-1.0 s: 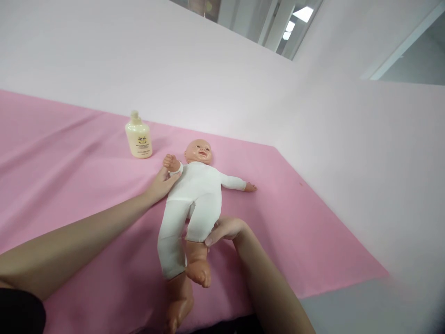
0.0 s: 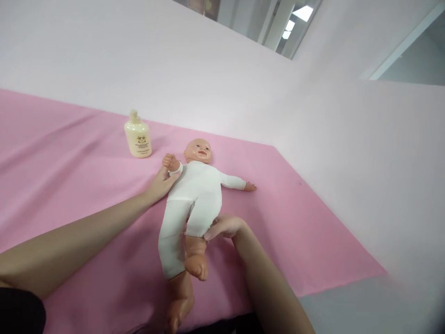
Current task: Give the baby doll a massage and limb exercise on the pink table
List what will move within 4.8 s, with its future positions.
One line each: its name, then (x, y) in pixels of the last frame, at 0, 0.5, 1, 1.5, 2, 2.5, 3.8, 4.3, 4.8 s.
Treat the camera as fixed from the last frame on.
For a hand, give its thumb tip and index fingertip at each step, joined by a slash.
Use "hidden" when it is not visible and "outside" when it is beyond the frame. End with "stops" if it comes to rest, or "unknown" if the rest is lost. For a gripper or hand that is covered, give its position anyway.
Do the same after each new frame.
left hand: (183, 169)/(180, 164) (186, 180)/(186, 170) (180, 166)/(179, 165) (185, 172)/(181, 169) (184, 177)/(185, 170) (185, 174)/(175, 175) stops
right hand: (200, 240)/(193, 233) (208, 194)/(202, 203) (203, 218)/(196, 220) (209, 209)/(202, 213) (212, 192)/(207, 207) (201, 230)/(192, 223) (200, 217)/(190, 217) (195, 229)/(188, 222) (195, 235)/(184, 225)

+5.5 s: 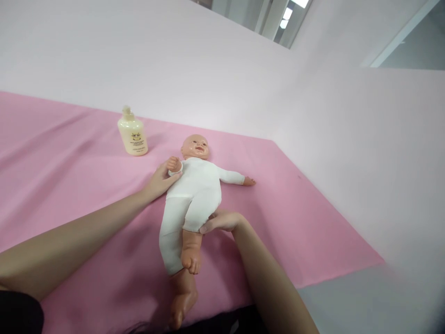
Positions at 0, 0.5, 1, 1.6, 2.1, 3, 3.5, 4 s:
right hand: (193, 236)/(182, 225) (190, 236)/(181, 226) (195, 239)/(181, 226) (197, 233)/(185, 228) (207, 204)/(190, 225) (210, 187)/(183, 216) (204, 193)/(185, 215) (201, 194)/(182, 216)

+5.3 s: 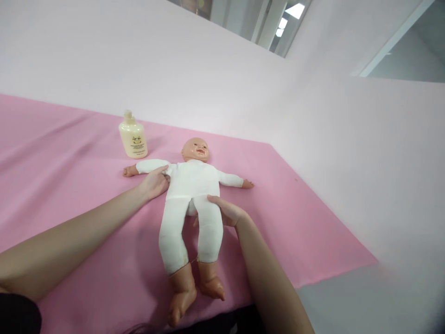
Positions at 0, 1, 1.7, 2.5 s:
left hand: (170, 168)/(178, 163) (175, 173)/(181, 164) (175, 172)/(180, 163) (181, 177)/(167, 185)
right hand: (203, 193)/(186, 214) (198, 208)/(196, 215) (205, 204)/(202, 206) (220, 187)/(218, 194)

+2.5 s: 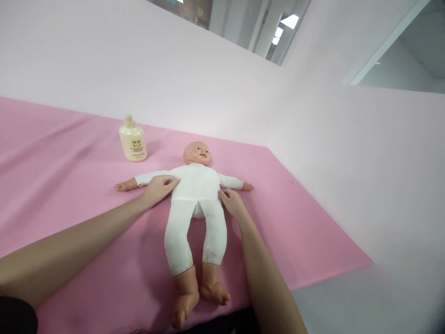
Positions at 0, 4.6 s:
baby doll with white body: (197, 191) (188, 184)
right hand: (219, 190)/(217, 196) (207, 183)/(210, 178)

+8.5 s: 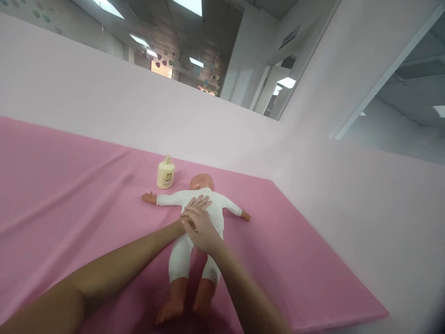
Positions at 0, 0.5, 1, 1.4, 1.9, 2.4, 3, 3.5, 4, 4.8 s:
left hand: (210, 210)/(215, 205) (198, 210)/(208, 207) (196, 209)/(199, 198) (195, 208)/(200, 198) (195, 211)/(204, 203) (197, 211)/(203, 202) (198, 210)/(190, 194) (202, 218)/(204, 221) (199, 215)/(201, 218) (198, 212)/(202, 201)
right hand: (180, 222)/(176, 219) (199, 203)/(202, 193) (196, 206)/(208, 196) (194, 215)/(190, 209) (201, 205)/(205, 219) (201, 208)/(200, 196) (220, 203)/(223, 199) (205, 212)/(205, 218) (200, 215)/(207, 220) (204, 209)/(201, 199)

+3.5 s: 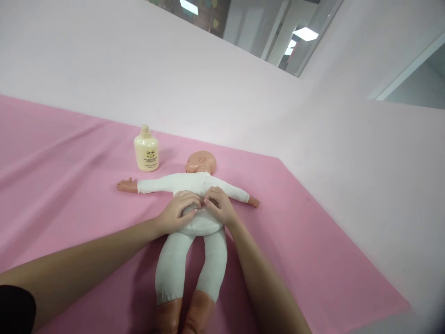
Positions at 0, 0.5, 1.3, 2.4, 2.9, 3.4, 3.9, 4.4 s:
left hand: (197, 208)/(201, 210) (195, 203)/(197, 207) (194, 199)/(199, 185) (193, 198)/(199, 191) (194, 200)/(200, 196) (195, 201)/(196, 204) (194, 199)/(199, 194) (194, 199)/(198, 197)
right hand: (201, 199)/(203, 206) (196, 203)/(205, 209) (201, 194)/(198, 183) (203, 196)/(199, 195) (196, 203)/(206, 210) (195, 202)/(205, 207) (200, 194)/(198, 193) (201, 193)/(199, 194)

